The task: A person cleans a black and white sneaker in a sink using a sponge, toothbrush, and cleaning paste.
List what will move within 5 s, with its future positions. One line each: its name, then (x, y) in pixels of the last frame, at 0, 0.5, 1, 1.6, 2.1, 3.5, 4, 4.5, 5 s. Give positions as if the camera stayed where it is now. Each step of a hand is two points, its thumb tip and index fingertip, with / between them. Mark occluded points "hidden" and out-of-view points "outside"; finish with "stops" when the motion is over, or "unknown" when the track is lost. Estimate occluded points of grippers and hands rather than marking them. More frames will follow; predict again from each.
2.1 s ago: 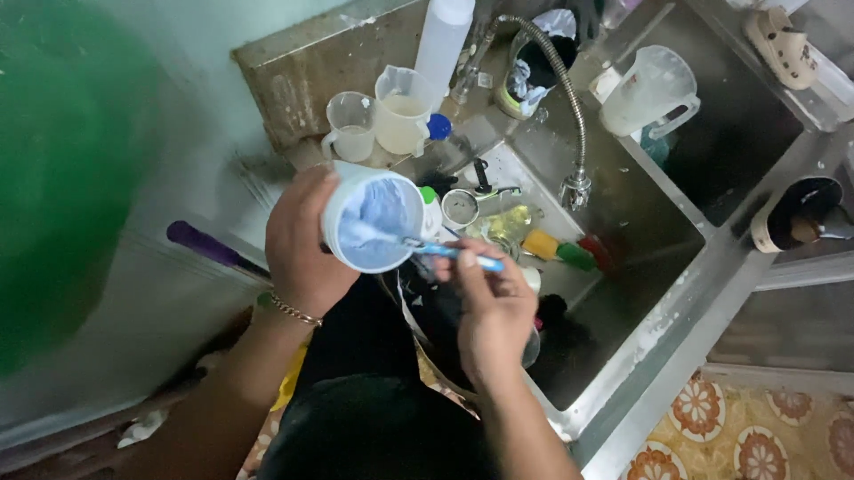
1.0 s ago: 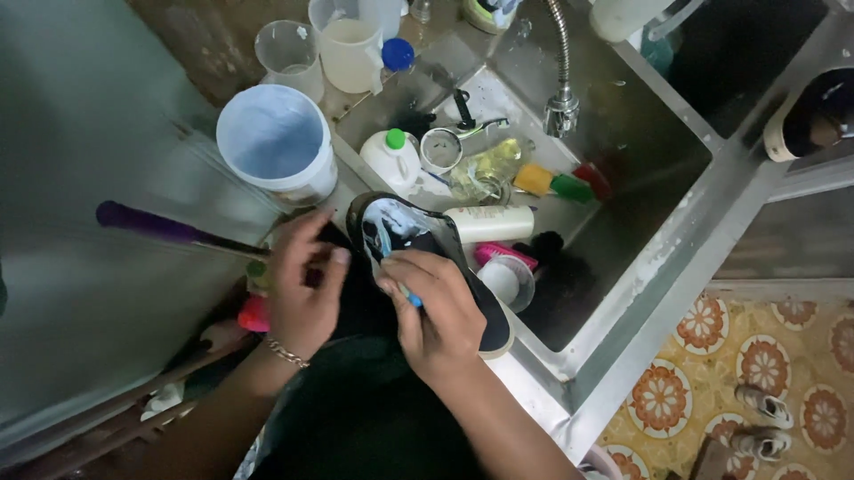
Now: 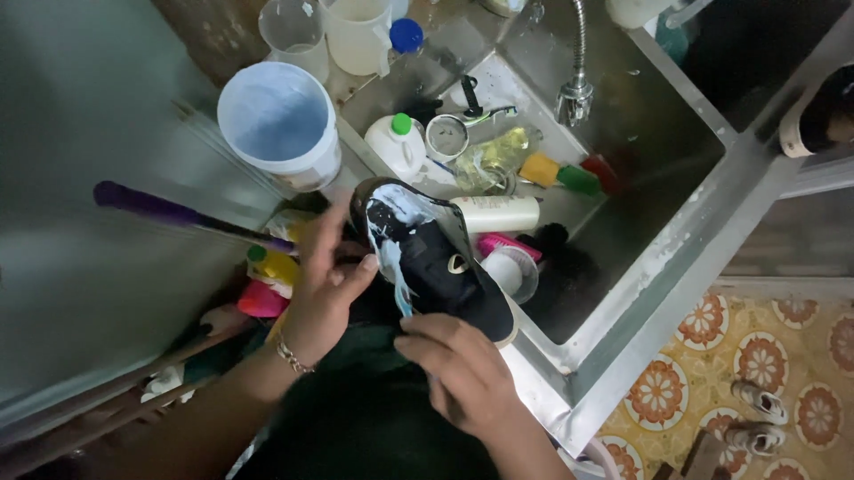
blue toothbrush: (402, 293) (425, 320) (430, 294) (432, 298) (423, 296) (411, 319) (428, 312) (404, 252) (430, 217)
left hand: (372, 260)/(349, 195) (373, 292)/(368, 257) (371, 291)/(370, 253) (374, 290)/(370, 252) (372, 286)/(373, 251) (370, 291)/(367, 253) (371, 289)/(368, 254) (373, 287)/(370, 253) (343, 195)/(220, 102)
right hand: (429, 361)/(401, 343) (449, 368)/(437, 361) (448, 335)/(440, 298) (453, 326)/(445, 302) (439, 316)/(431, 295) (426, 351)/(423, 323) (445, 351)/(442, 320) (418, 260)/(407, 246) (441, 243)/(433, 218)

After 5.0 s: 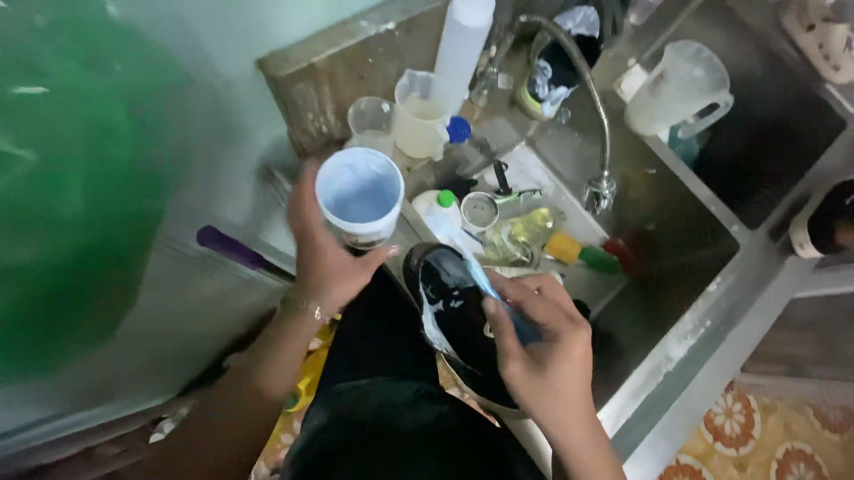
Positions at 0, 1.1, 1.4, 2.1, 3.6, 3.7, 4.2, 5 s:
white tub of blue paste: (359, 197) (395, 220) (364, 201) (352, 182) stops
blue toothbrush: (480, 277) (419, 264) (460, 257) (450, 291) (492, 283) (488, 283) (474, 281) (510, 282)
left hand: (396, 252)/(316, 170) (408, 233)/(387, 195) (388, 228)/(317, 159) (373, 259)/(329, 223) (425, 279)/(427, 233) stops
right hand: (489, 301)/(483, 279) (422, 265)/(413, 261) (489, 275)/(483, 265) (454, 307)/(452, 296) (507, 307)/(498, 293) (499, 307)/(491, 292) (493, 312)/(476, 291) (543, 315)/(533, 302)

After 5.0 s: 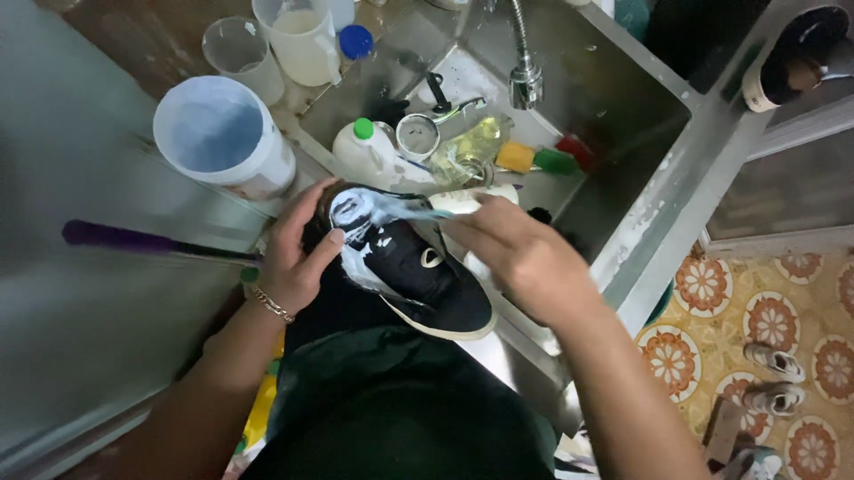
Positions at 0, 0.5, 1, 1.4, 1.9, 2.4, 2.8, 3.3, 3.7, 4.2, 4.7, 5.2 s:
blue toothbrush: (424, 213) (417, 200) (425, 196) (437, 196) (431, 201) (431, 218) (439, 249) (407, 312) (419, 296) (402, 295) (411, 304) (424, 321)
left hand: (342, 230)/(334, 181) (342, 231)/(338, 183) (344, 233)/(340, 187) (342, 229)/(337, 180) (343, 230)/(340, 184) (341, 231)/(336, 184) (342, 231)/(335, 182) (337, 237)/(319, 177) (369, 299)/(357, 278) (357, 297)/(354, 276) stops
right hand: (466, 241)/(453, 230) (477, 199)/(441, 202) (488, 197)/(449, 194) (491, 204)/(459, 201) (474, 208)/(447, 212) (476, 230)/(449, 227) (461, 264)/(451, 248) (411, 330)/(405, 299) (438, 323)/(426, 287) (413, 304)/(410, 296) (429, 324)/(422, 316) (448, 342)/(446, 344)

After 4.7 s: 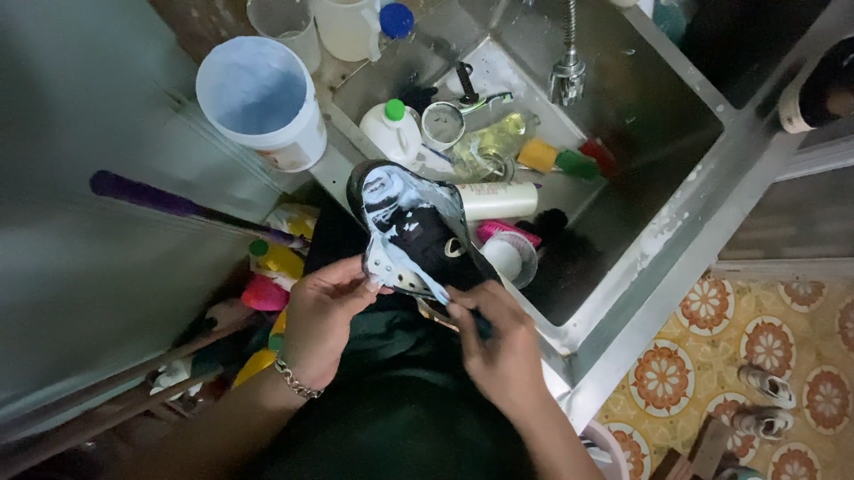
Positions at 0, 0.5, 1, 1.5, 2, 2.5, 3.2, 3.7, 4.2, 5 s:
white tub of blue paste: (260, 101) (260, 101) (260, 101) (260, 101) (260, 101) (260, 101) (313, 158) (329, 177) (326, 155) (261, 97)
blue toothbrush: (435, 288) (446, 306) (449, 298) (417, 269) (403, 250) (441, 226) (398, 203) (385, 215) (397, 211) (396, 237)
left hand: (377, 283)/(384, 257) (381, 283)/(382, 252) (381, 285)/(382, 254) (381, 286)/(354, 218) (379, 281)/(354, 213) (311, 220)/(282, 187) (342, 178)/(269, 101) (372, 187)/(297, 142) (353, 147)/(303, 101) (327, 153)/(214, 84)
right hand: (452, 309)/(445, 301) (468, 330)/(465, 331) (467, 323)/(464, 318) (429, 289)/(426, 275) (422, 265)/(413, 262) (460, 248)/(453, 239) (434, 263)/(421, 223) (392, 232)/(379, 219) (406, 205)/(401, 231) (410, 261)/(399, 244)

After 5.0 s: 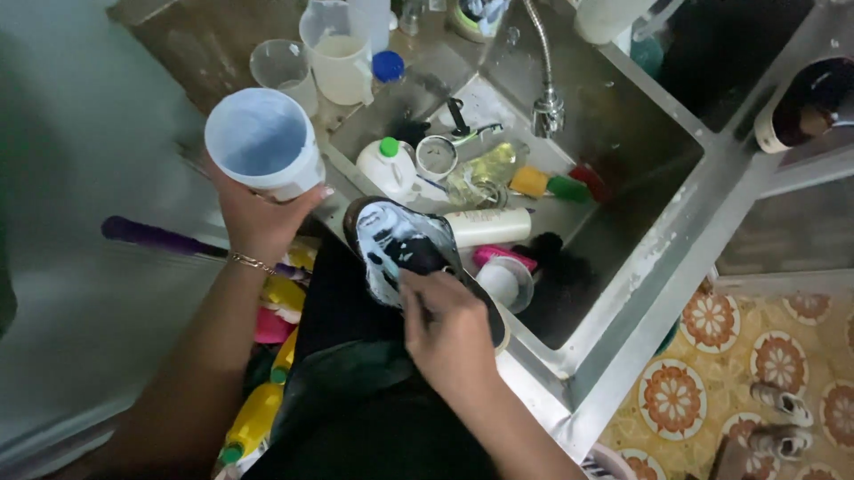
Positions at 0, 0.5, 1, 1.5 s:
blue toothbrush: (392, 269) (394, 279) (386, 270) (426, 227)
left hand: (326, 191)/(221, 133) (306, 218)/(198, 184) (352, 230)/(352, 203) (354, 223)/(354, 203)
right hand: (406, 292)/(395, 276) (402, 315)/(394, 297) (398, 315)/(387, 293) (475, 250)/(450, 244)

